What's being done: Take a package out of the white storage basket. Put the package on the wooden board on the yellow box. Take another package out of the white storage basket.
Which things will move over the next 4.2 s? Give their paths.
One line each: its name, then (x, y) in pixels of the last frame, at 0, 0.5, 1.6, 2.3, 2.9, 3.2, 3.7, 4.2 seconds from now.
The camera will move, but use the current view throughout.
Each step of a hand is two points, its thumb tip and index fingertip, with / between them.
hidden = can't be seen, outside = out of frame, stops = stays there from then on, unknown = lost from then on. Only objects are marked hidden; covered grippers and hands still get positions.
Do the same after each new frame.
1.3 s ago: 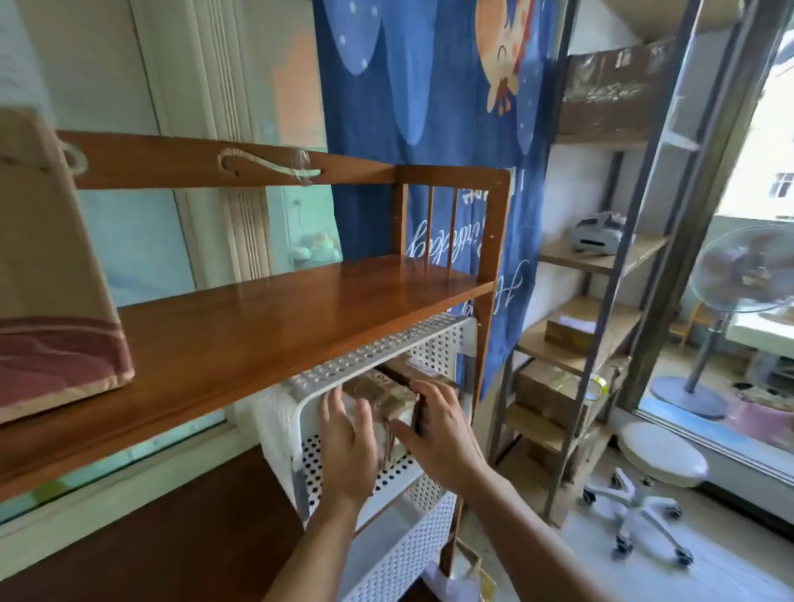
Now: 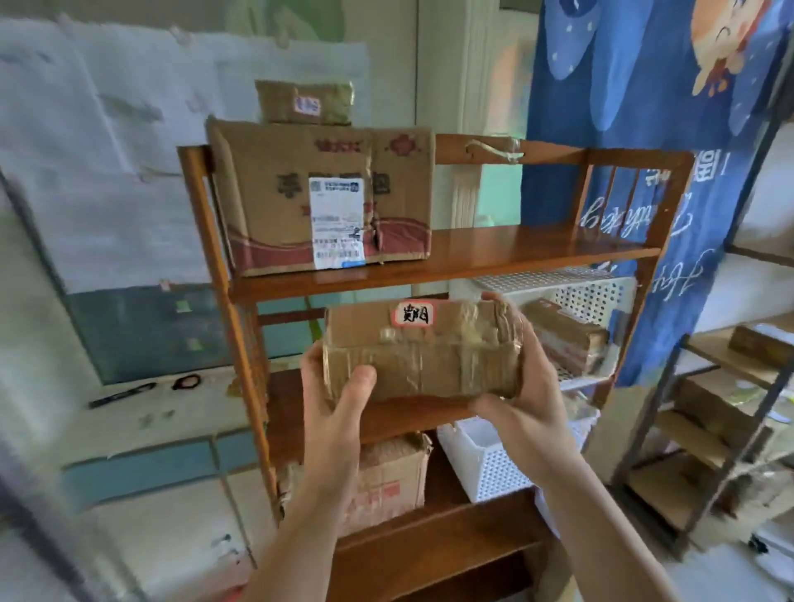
small cardboard package wrapped in clear tape: (419, 349) outside hidden outside outside outside outside hidden
left hand: (369, 369)/(348, 333) outside unknown
right hand: (475, 401)/(480, 310) outside/(10, 362) outside outside outside outside outside outside

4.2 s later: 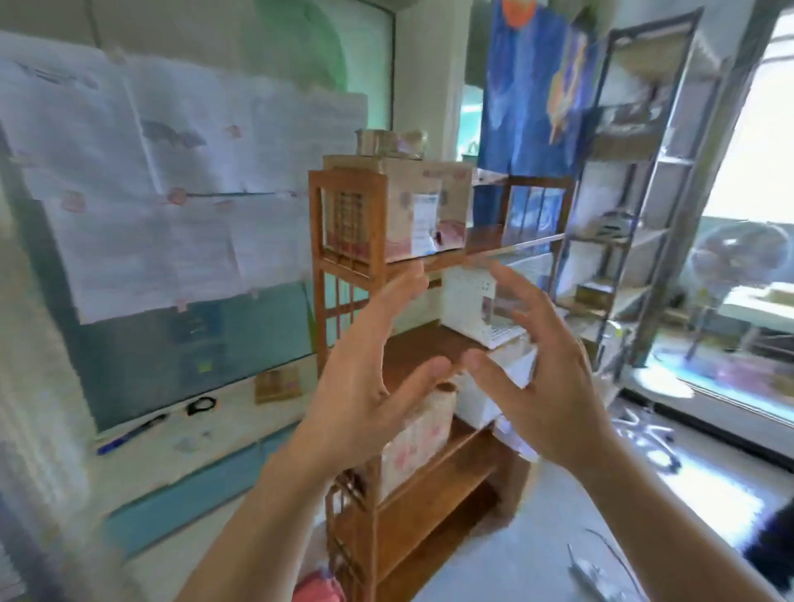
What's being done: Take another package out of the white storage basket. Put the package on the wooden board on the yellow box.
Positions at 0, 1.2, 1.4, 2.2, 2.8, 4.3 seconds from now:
flat cardboard package with red-printed tape: (511, 294) (511, 294) (518, 290) (562, 308) (520, 298) outside
left hand: (443, 353)/(422, 277) (538, 274)/(534, 261) (530, 275)/(528, 265) (534, 284)/(525, 288) (505, 300)/(487, 282) outside
right hand: (466, 346)/(488, 269) (537, 276)/(545, 266) (523, 290)/(524, 279) (585, 314)/(587, 283) (588, 296)/(576, 278) outside

